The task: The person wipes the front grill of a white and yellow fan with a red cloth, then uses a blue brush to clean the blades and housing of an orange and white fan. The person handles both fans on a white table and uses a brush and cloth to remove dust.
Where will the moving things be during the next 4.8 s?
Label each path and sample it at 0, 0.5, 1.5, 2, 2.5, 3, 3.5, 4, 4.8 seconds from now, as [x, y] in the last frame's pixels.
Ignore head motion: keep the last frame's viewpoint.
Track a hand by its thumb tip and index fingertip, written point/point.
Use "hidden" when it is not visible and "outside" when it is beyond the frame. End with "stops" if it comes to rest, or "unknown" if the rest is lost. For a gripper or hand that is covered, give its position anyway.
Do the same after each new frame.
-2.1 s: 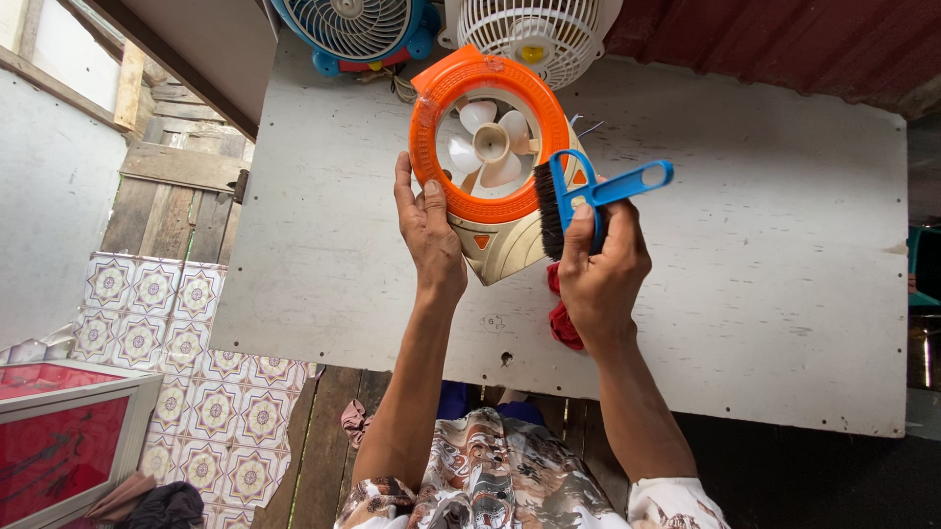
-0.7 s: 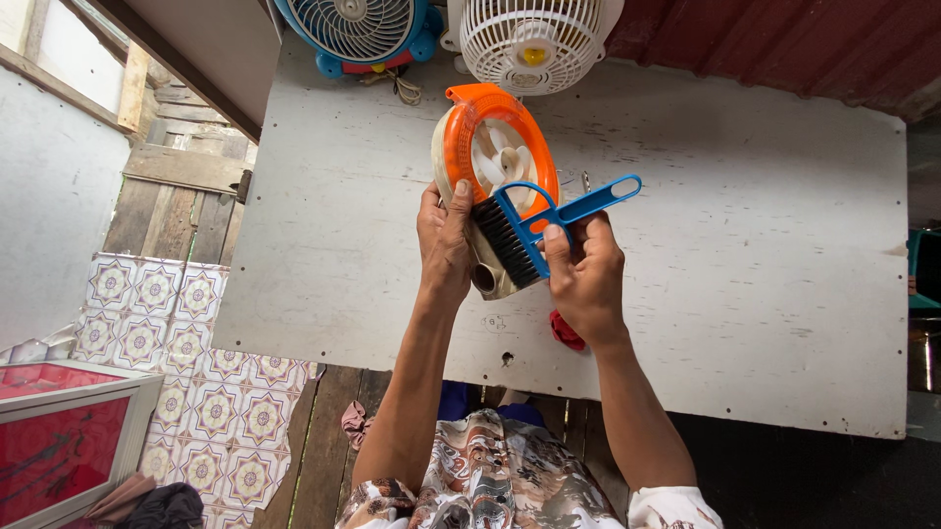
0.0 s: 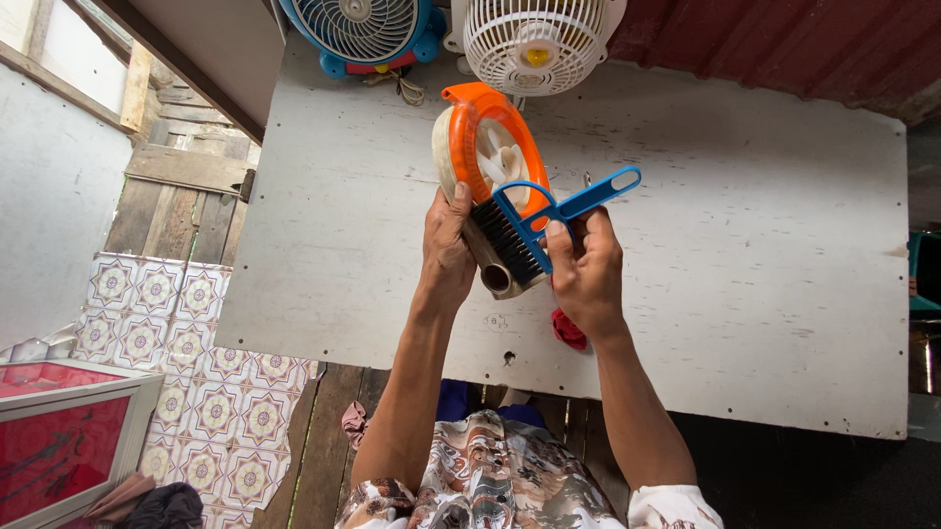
left hand: [456, 185]/[481, 169] [482, 198]/[497, 189] [527, 243]/[505, 182] [508, 242]/[510, 187] [516, 227]/[501, 167] [529, 249]/[501, 166] [536, 246]/[511, 173] [483, 211]/[511, 156] [468, 184]/[486, 168]
right hand: [553, 224]/[556, 224] [584, 185]/[585, 184] [590, 156]/[583, 155] [572, 163]/[562, 165] [611, 146]/[604, 152] [598, 153]/[594, 152] [605, 136]/[599, 147] [592, 146]/[591, 154] [573, 213]/[576, 217]

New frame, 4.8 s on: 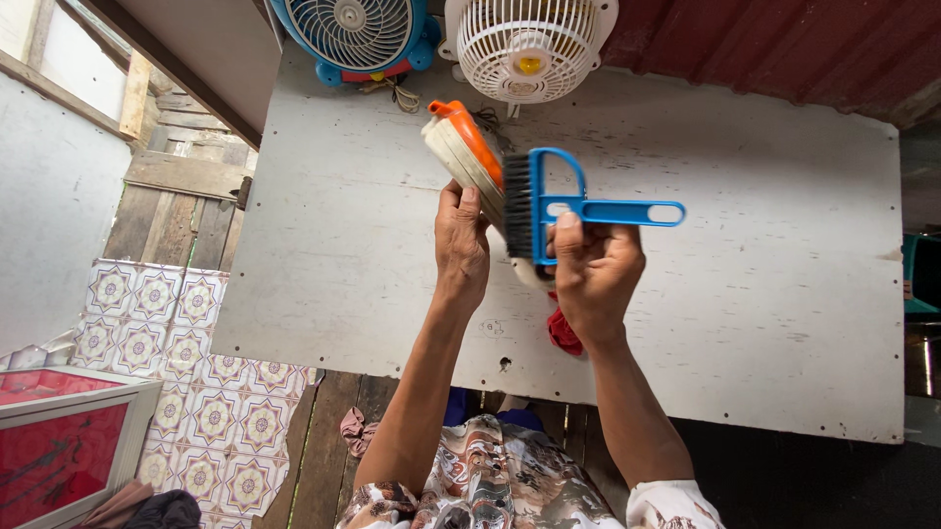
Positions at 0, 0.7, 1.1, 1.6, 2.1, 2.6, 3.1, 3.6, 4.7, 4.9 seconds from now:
left hand: [465, 191]/[484, 175] [435, 192]/[444, 175] [415, 193]/[432, 174] [388, 192]/[415, 170] [397, 195]/[434, 183] [447, 199]/[485, 183] [532, 232]/[506, 177] [524, 235]/[499, 180] [499, 242]/[482, 179] [486, 234]/[467, 171]
right hand: [568, 220]/[572, 224] [606, 211]/[617, 205] [605, 204]/[608, 202] [590, 202]/[588, 201] [560, 197]/[561, 208] [560, 190]/[560, 195] [609, 153]/[607, 162] [617, 140]/[612, 158] [649, 121]/[638, 144] [639, 128]/[630, 148]

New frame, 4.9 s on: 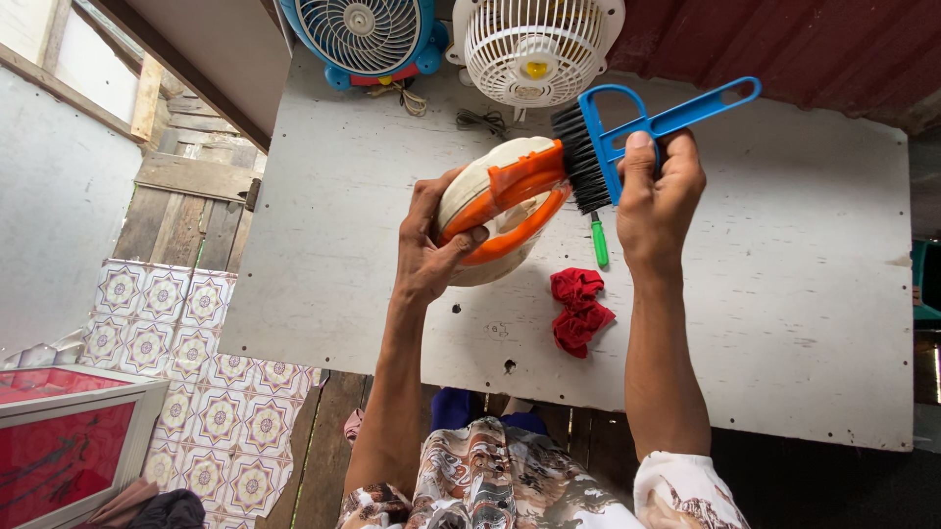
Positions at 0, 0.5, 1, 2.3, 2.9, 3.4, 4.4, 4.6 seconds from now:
left hand: [488, 238]/[469, 175] [454, 219]/[436, 162] [426, 205]/[412, 158] [391, 197]/[402, 166] [382, 195]/[399, 172] [384, 196]/[397, 171] stops
right hand: [640, 133]/[631, 153] [642, 136]/[633, 153] [633, 143]/[625, 163] [596, 171]/[597, 186] [614, 180]/[616, 186] [604, 171]/[607, 185] [628, 174]/[630, 183] [577, 195]/[583, 202]

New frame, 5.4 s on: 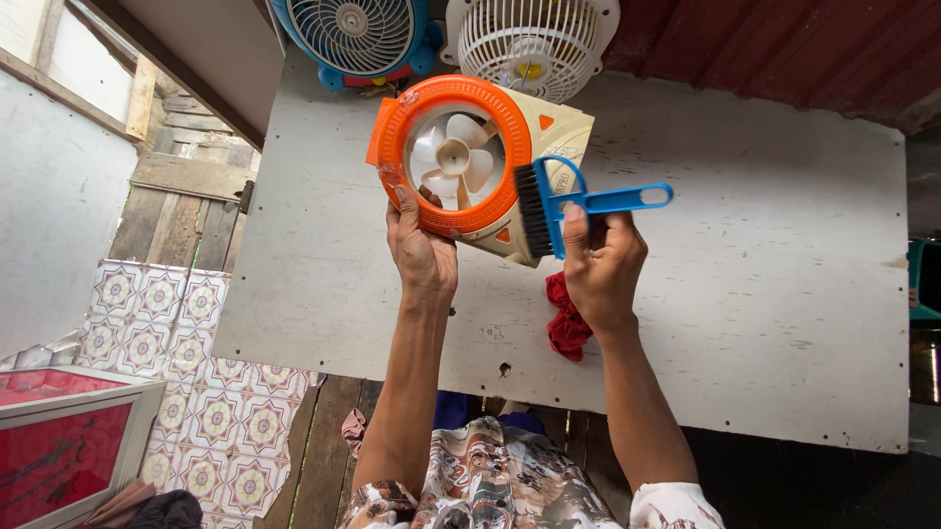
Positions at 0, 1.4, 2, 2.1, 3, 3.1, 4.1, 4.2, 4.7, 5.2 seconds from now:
left hand: [399, 192]/[405, 180] [383, 199]/[413, 183] [384, 197]/[413, 180] [381, 198]/[413, 179] [378, 205]/[410, 188] [378, 201]/[412, 184] [376, 188]/[377, 171] [390, 187]/[388, 165] [425, 189]/[412, 163] [444, 190]/[428, 159]
right hand: [574, 209]/[577, 215] [596, 145]/[592, 145] [563, 163]/[557, 163] [577, 155]/[570, 160] [580, 182]/[575, 182] [567, 184]/[565, 179] [583, 149]/[592, 159] [575, 151]/[584, 162] [538, 183]/[540, 180] [529, 180]/[541, 185]

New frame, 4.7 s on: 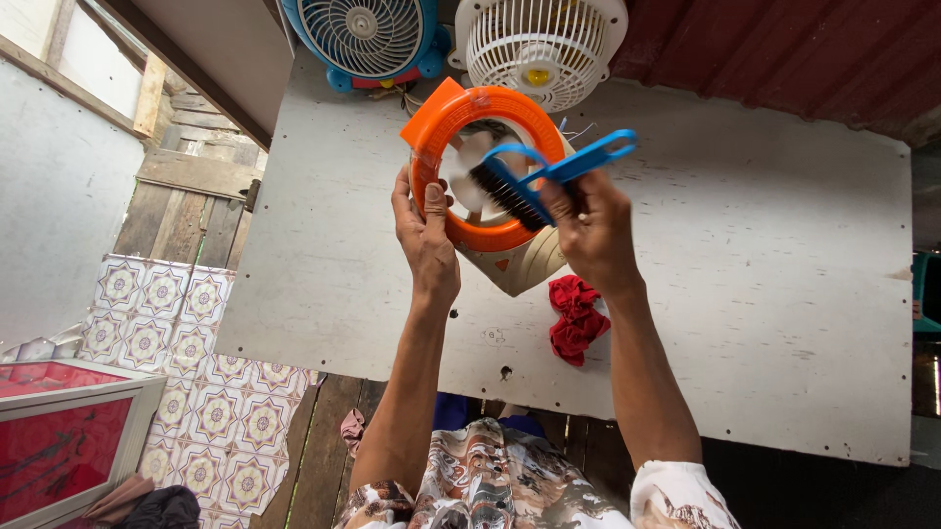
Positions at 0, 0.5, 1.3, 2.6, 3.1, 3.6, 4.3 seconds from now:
left hand: [432, 188]/[420, 162] [452, 189]/[436, 158] [458, 181]/[446, 149] [463, 171]/[452, 140] [465, 170]/[457, 138] [468, 168]/[460, 137] [471, 168]/[466, 137]
right hand: [545, 184]/[547, 181] [537, 180]/[548, 186] [587, 183]/[589, 190] [585, 193]/[589, 197] [565, 200]/[570, 205] [591, 193]/[593, 206] [563, 197]/[570, 200]

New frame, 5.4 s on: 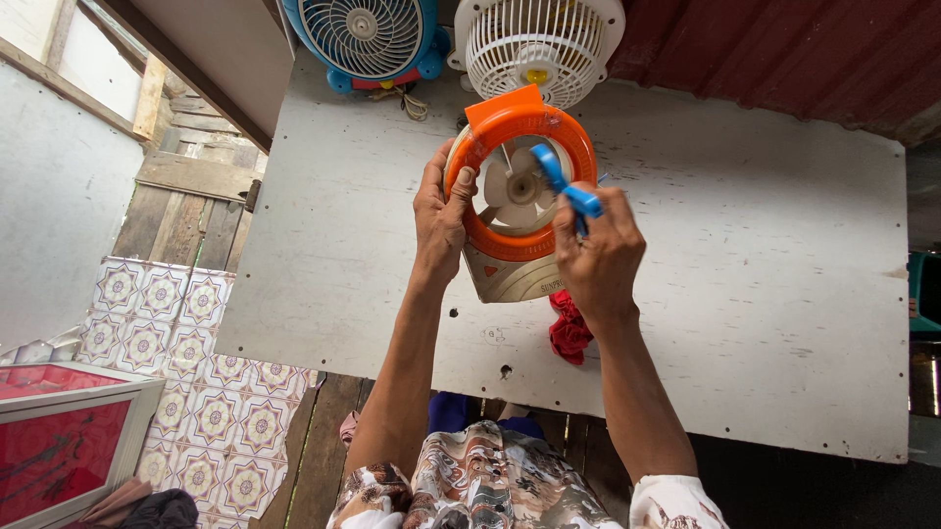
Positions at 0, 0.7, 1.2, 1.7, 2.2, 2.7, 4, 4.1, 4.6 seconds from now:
left hand: [468, 169]/[463, 140] [468, 170]/[464, 143] [462, 170]/[458, 143] [463, 172]/[460, 145] [464, 174]/[464, 146] [459, 173]/[459, 145] [453, 173]/[453, 147] stops
right hand: [564, 198]/[568, 195] [557, 199]/[563, 192] [513, 243]/[517, 221] [529, 224]/[534, 199] [537, 221]/[545, 197] [525, 242]/[518, 220] [545, 234]/[551, 209] [534, 229]/[535, 208] [521, 237]/[519, 215]

